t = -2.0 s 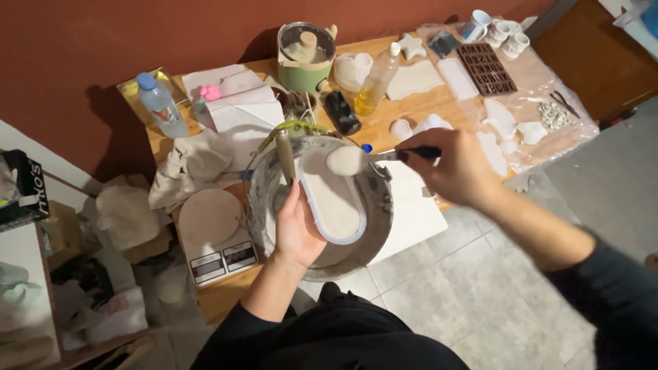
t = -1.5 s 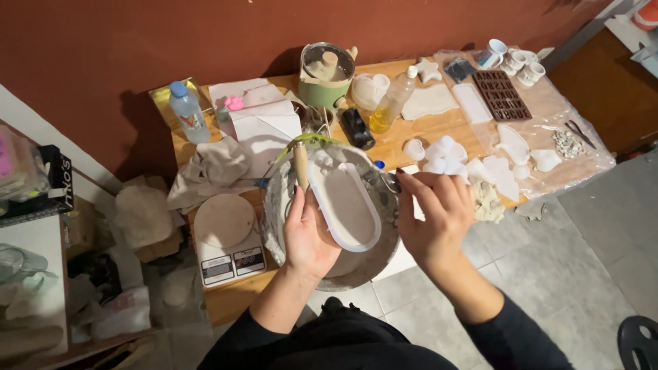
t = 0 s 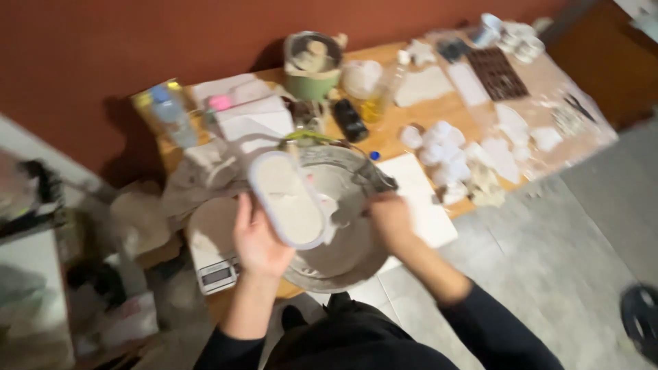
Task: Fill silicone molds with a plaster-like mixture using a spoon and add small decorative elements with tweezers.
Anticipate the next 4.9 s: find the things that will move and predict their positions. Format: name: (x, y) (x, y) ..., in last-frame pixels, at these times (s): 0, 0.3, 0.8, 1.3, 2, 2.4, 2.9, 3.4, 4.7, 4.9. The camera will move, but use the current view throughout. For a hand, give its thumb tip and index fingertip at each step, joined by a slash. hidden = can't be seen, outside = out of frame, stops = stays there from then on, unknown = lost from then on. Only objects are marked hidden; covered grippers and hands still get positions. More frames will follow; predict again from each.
oval silicone mold filled with plaster: (288, 199) (324, 209) (499, 205) (568, 153) (562, 115) (564, 109) (576, 111) stops
small white decorative chip: hidden hidden hidden hidden hidden (545, 124) (587, 87) (590, 87) stops
left hand: (243, 191)/(281, 166) (270, 198)/(319, 168) (458, 187)/(506, 169) (551, 132)/(556, 131) (544, 99)/(552, 101) (543, 97)/(555, 96) (554, 98)/(567, 98) (555, 97)/(569, 98) (556, 95)/(567, 96) (556, 96)/(571, 92)
right hand: (376, 216)/(368, 210) (353, 230)/(352, 230) (556, 268)/(555, 261) (602, 199)/(600, 196) (527, 139)/(528, 139) (547, 130)/(548, 127) (592, 92)/(592, 85) (609, 95)/(598, 85) (599, 89)/(601, 83) (596, 90)/(595, 84)

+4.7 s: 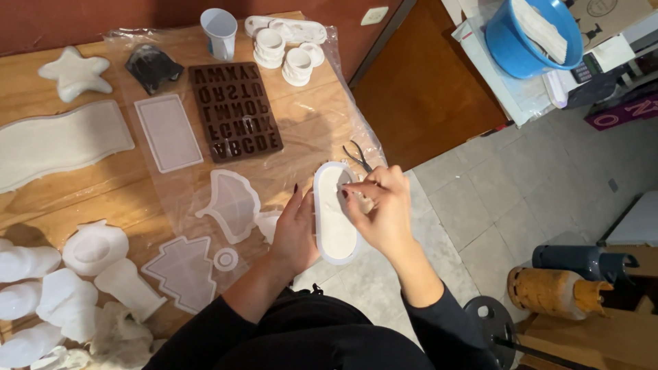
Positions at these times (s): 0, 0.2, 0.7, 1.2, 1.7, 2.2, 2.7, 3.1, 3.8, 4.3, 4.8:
oval silicone mold filled with plaster: (336, 213) (336, 213) (335, 214) (333, 213) (335, 213) (332, 215) (331, 214) (325, 210) (313, 200) (313, 198) (316, 196)
small white decorative chip: (340, 191) (341, 188) (343, 180) (337, 180) (337, 184) hidden hidden hidden (312, 176) (312, 174) (316, 170)
left hand: (298, 187)/(332, 180) (299, 188)/(331, 178) (294, 187)/(331, 179) (302, 189)/(338, 182) (308, 192)/(337, 185) (303, 192)/(333, 185) (302, 191)/(331, 186) (295, 189)/(325, 182) (284, 186)/(308, 177) (285, 181)/(312, 171) (286, 180)/(315, 173)
right hand: (347, 195)/(347, 187) (345, 195)/(342, 185) (352, 182)/(354, 174) (375, 195)/(365, 169) (347, 189)/(347, 181) (343, 186)/(342, 180) (338, 185)/(342, 181) (338, 187)/(339, 182) (354, 206)/(355, 205) (349, 192)/(353, 190) (368, 177)/(368, 177)

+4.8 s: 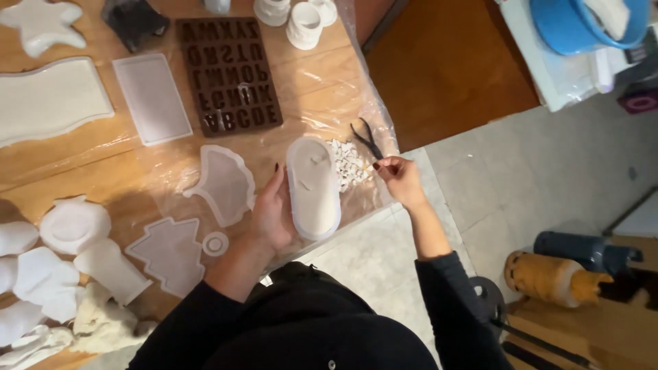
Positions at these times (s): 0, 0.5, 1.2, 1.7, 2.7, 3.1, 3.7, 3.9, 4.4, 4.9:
oval silicone mold filled with plaster: (314, 189) (324, 193) (321, 197) (323, 199) (481, 34) outside (525, 0) (524, 3) (529, 1) (517, 21)
small white decorative chip: (317, 159) (331, 164) (326, 168) (329, 170) hidden hidden hidden hidden hidden hidden
small white decorative chip: hidden (365, 205) (321, 215) (320, 218) (480, 47) (522, 6) (529, 15) (525, 24) (530, 27) (515, 48)
left hand: (280, 167)/(316, 162) (289, 169)/(322, 164) (284, 173)/(322, 169) (285, 170)/(327, 168) outside outside outside outside outside outside
right hand: (377, 167)/(377, 167) (375, 203)/(373, 203) (344, 235)/(331, 222) (347, 235)/(331, 223) outside/(597, 106) outside (536, 117)/(657, 73) (531, 150)/(583, 154) (490, 162)/(551, 180) (580, 202)/(616, 168)

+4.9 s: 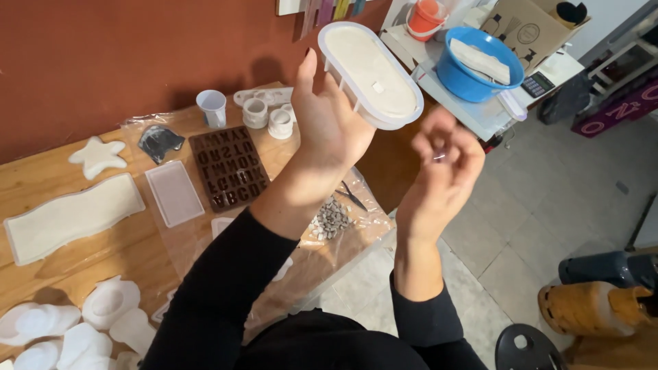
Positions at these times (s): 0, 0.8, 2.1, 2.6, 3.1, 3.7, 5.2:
oval silicone mold filled with plaster: (370, 74) (372, 80) (367, 90) (365, 115) (364, 119) (362, 118) (277, 190)
small white decorative chip: (377, 87) (378, 90) (377, 105) (373, 133) (370, 135) (367, 137) (281, 215)
left hand: (310, 58)/(357, 38) (310, 54)/(362, 43) (311, 66)/(359, 52) (313, 88)/(360, 82) (312, 95)/(348, 86) (308, 92)/(346, 86) (226, 183)/(268, 168)
right hand: (440, 158)/(455, 132) (428, 65)/(389, 63) (443, 89)/(394, 86) (384, 132)/(375, 122) (382, 141)/(367, 128) (384, 123)/(367, 114) (346, 229)/(346, 224)

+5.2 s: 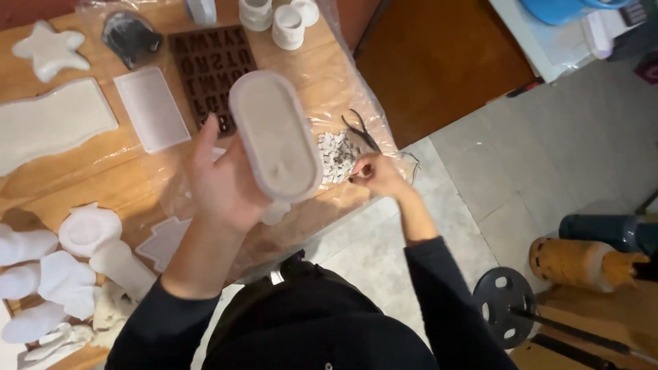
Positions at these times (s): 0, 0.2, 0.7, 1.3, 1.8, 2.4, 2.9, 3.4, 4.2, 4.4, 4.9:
oval silicone mold filled with plaster: (276, 136) (251, 151) (151, 264) outside outside outside outside outside outside outside outside
small white decorative chip: (278, 169) (257, 186) (174, 290) outside hidden hidden outside hidden hidden hidden hidden
crumpled beige rag: (111, 310) (111, 310) (111, 310) (111, 310) (116, 274) (158, 280) outside stops
left hand: (208, 120)/(267, 104) (183, 138)/(247, 116) (70, 294)/(126, 226) outside outside outside outside outside outside outside outside
right hand: (353, 180)/(354, 175) (345, 176)/(344, 171) (388, 95)/(382, 95) (148, 243)/(140, 236) (125, 274)/(130, 269) (156, 285)/(155, 276) outside unknown

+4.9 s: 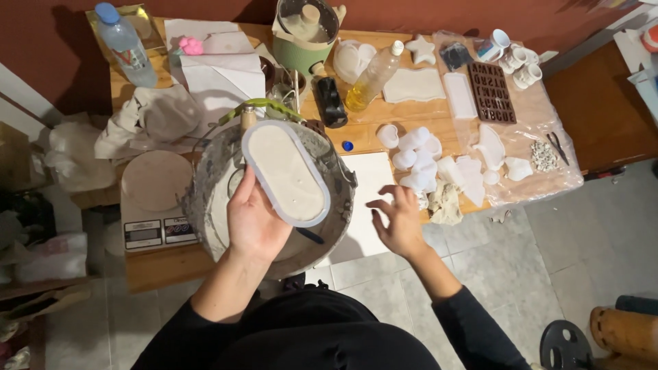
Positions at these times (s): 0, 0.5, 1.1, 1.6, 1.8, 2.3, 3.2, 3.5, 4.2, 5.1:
oval silicone mold filled with plaster: (286, 174) (294, 174) (315, 173) (390, 224) (368, 220) (357, 198) (358, 196) (363, 194) stops
crumpled beige rag: (445, 202) (443, 190) (436, 194) (442, 189) stops
left hand: (248, 165)/(274, 145) (258, 165)/(285, 142) (278, 165)/(307, 144) (367, 209)/(379, 202) (346, 210)/(358, 205) (333, 200)/(327, 189) (334, 209)/(334, 199) (336, 211)/(330, 199) (371, 198)/(368, 185) (361, 252)/(351, 230)
right hand: (376, 213)/(367, 204) (445, 196)/(449, 204) (441, 205)/(442, 200) (437, 225)/(407, 212) (397, 222)/(381, 216) (396, 206)/(383, 200) (386, 172)/(371, 169) (407, 197)/(398, 198) (399, 236)/(396, 224) (397, 232)/(395, 220)

